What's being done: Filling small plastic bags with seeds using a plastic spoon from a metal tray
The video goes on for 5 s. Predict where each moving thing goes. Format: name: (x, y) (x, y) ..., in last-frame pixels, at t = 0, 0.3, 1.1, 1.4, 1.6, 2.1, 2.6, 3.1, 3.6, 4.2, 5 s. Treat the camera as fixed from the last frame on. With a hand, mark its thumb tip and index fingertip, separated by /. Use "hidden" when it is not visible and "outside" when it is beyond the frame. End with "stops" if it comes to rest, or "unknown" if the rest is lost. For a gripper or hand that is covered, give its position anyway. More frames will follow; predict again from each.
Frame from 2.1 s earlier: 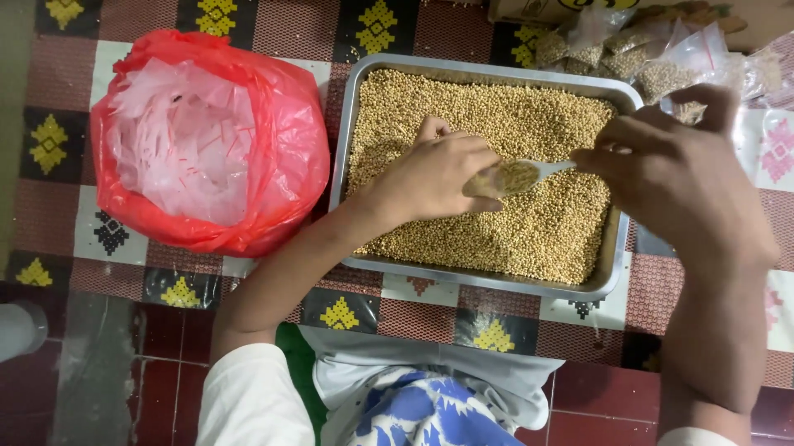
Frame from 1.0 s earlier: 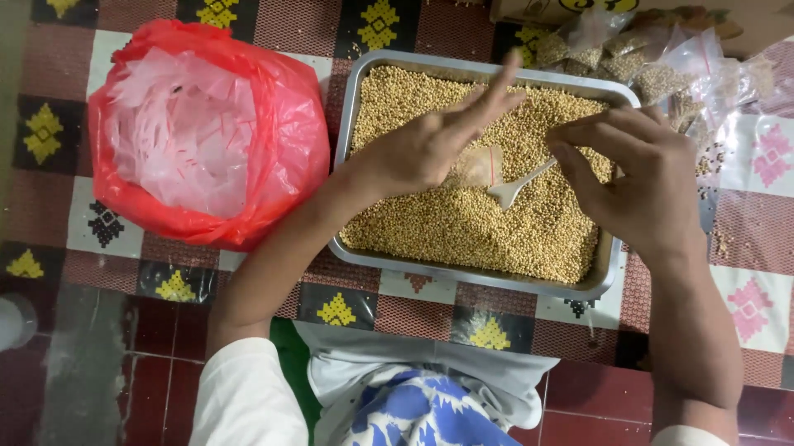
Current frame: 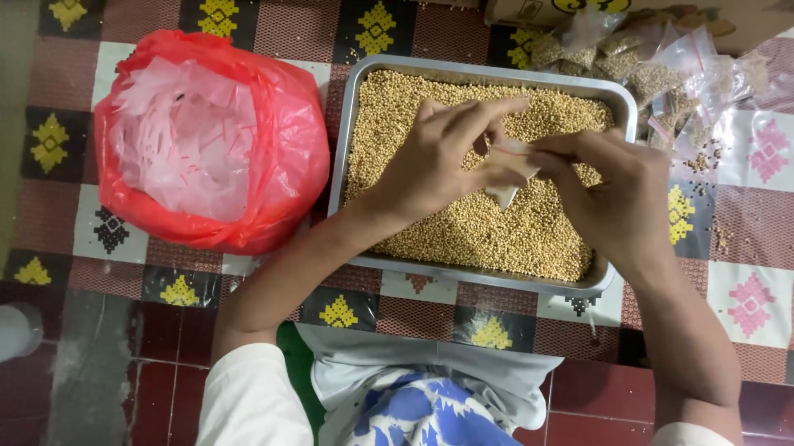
white plastic spoon: (511, 188) (511, 188) (511, 188) (511, 188) (511, 188) (511, 188) (511, 188) (511, 188) (511, 188) (511, 188) (491, 194)
small clear zip bag: (509, 164) (515, 161) (666, 52) (657, 64) stops
small clear zip bag: hidden hidden hidden hidden hidden (221, 169) (464, 173) (481, 184) (489, 222) (481, 257) (448, 181)
left hand: (525, 180)/(519, 109) (513, 167)/(508, 156) (342, 118)/(329, 91) (221, 171)/(218, 139) (224, 172)/(223, 148) (209, 155)/(218, 151) (458, 174)/(475, 148) (486, 187)/(481, 159) (499, 246)/(514, 209) (479, 280)/(492, 261) (455, 204)/(454, 164)
right hand: (538, 160)/(537, 150) (531, 154)/(536, 152) (729, 49)/(725, 44) (776, 51)/(791, 29) (765, 83)/(778, 57) (588, 197)/(576, 192) (496, 187)/(500, 163) (500, 185)/(506, 178) (491, 210)/(532, 225) (493, 292)/(532, 240) (528, 202)/(502, 194)

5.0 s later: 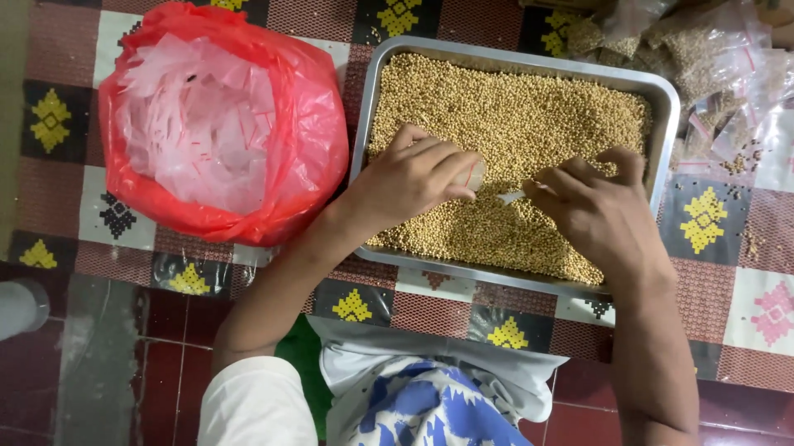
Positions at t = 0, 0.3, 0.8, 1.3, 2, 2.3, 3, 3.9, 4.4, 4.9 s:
white plastic spoon: (519, 195) (555, 182) (549, 185) (555, 188) (558, 168) stops
small clear zip bag: (469, 176) (478, 191) (478, 196) (478, 194) (491, 187) (492, 202) (503, 207) (497, 223) (682, 108) (717, 87)
left hand: (475, 200)/(476, 159) (484, 214)/(486, 172) (494, 220)/(484, 177) (498, 215)/(488, 173) (492, 209)/(504, 165) (507, 222)/(518, 158) (494, 204)/(496, 196) (502, 224)/(500, 215) (337, 141)/(337, 135) (239, 152)/(238, 120)
right hand: (552, 201)/(525, 192) (604, 180)/(574, 176) (588, 184)/(568, 178) (588, 190)/(579, 187) (553, 180)/(538, 176) (508, 234)/(509, 204) (510, 218)/(521, 202) (512, 206)/(520, 204) (718, 129)/(719, 127) (727, 204)/(719, 192)

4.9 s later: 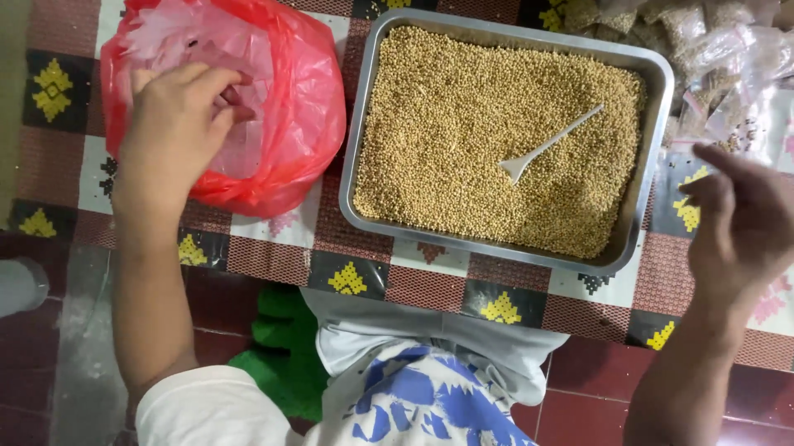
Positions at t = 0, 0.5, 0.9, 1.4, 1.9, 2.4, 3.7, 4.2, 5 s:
white plastic spoon: (552, 140) (552, 140) (552, 140) (552, 140) (552, 140) (552, 140) (552, 140) (533, 157) (499, 163)
small clear zip bag: hidden hidden (181, 44) (207, 67) (181, 49) (493, 113) (499, 201) (444, 154) (437, 165)
left hand: (241, 118)/(241, 85) (224, 94)/(226, 67) (154, 61)/(139, 14) (218, 76)/(206, 57) (191, 39)/(184, 38) (444, 116)/(439, 103) (513, 224)/(510, 178) (462, 197)/(464, 146) (457, 192)/(443, 135)
right hand: (721, 175)/(713, 165) (629, 214)/(622, 208) (604, 218)/(595, 211) (573, 232)/(565, 220) (563, 242)/(554, 226) (544, 199)/(549, 167) (488, 229)/(494, 210) (564, 167)/(534, 149) (534, 157)/(506, 160)

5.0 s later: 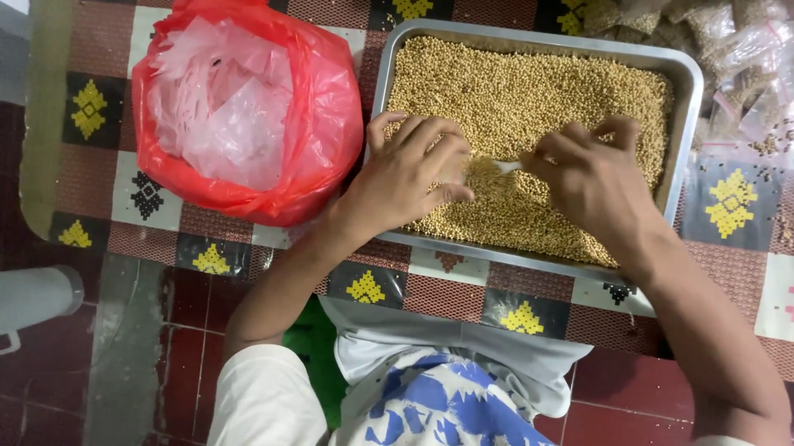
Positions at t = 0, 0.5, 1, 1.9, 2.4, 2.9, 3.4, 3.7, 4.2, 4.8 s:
white plastic spoon: (515, 166) (583, 158) (561, 156) (572, 166) stops
small clear zip bag: (452, 171) (490, 162) (497, 164) (514, 164) (502, 195) (731, 76) hidden hidden hidden hidden
left hand: (472, 198)/(457, 140) (507, 206)/(500, 142) (522, 203)/(517, 147) (515, 179)/(518, 144) (512, 187)/(505, 176) (376, 117)/(375, 96) (262, 143)/(257, 97) (233, 113)/(243, 100) (540, 158)/(552, 114) (551, 204)/(539, 131)
right hand: (552, 159)/(523, 163) (632, 162)/(605, 155) (608, 176)/(604, 170) (526, 173)/(537, 171) (526, 174)/(530, 176) (744, 129)/(742, 124) unknown

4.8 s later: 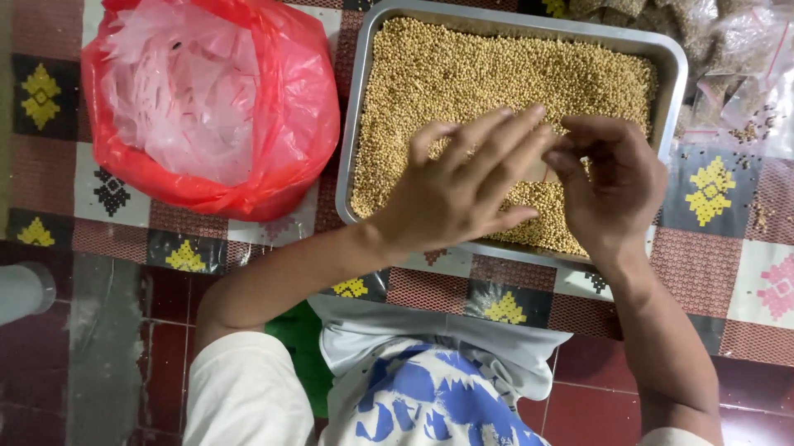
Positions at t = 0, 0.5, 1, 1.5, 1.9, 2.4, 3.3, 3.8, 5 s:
white plastic spoon: (554, 163) (554, 163) (554, 163) (537, 158) (513, 127) (564, 137) (600, 119) (571, 142) (571, 142)
small clear zip bag: (538, 159) (506, 184) (476, 164) (444, 146) (444, 145) (452, 145) (472, 121) (489, 156) (486, 187)
left hand: (533, 202)/(520, 128) (523, 219)/(515, 173) (486, 184)/(493, 155) (462, 173)/(455, 123) (458, 172)/(449, 122) (464, 175)/(461, 121) (474, 137)/(485, 80) (477, 152)/(494, 103) (492, 177)/(487, 173)
right hand: (557, 149)/(571, 137) (558, 179)/(535, 173) (580, 183)/(562, 162) (576, 168)/(571, 167) (572, 143)/(547, 148) (619, 131)/(585, 130) (615, 125)/(614, 140) (509, 171)/(519, 149) (502, 179)/(513, 178)

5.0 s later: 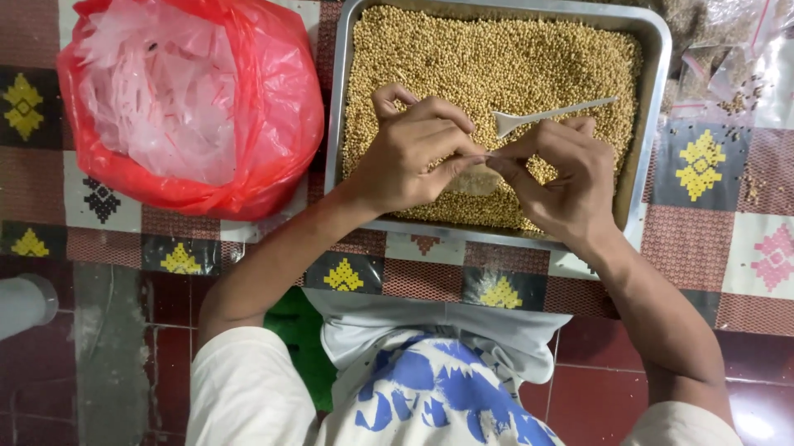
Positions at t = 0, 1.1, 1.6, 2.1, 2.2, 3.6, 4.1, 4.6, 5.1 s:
small clear zip bag: hidden hidden hidden (136, 76) (127, 63) (498, 145) (476, 161) (464, 143) (444, 118)
left hand: (482, 165)/(477, 161) (289, 114)/(288, 106) (206, 118)/(200, 86) (166, 109)/(148, 77) (145, 90)/(121, 55) (507, 178)/(511, 138) (499, 183)/(502, 128) (476, 171)/(483, 139) (460, 145)/(460, 99)

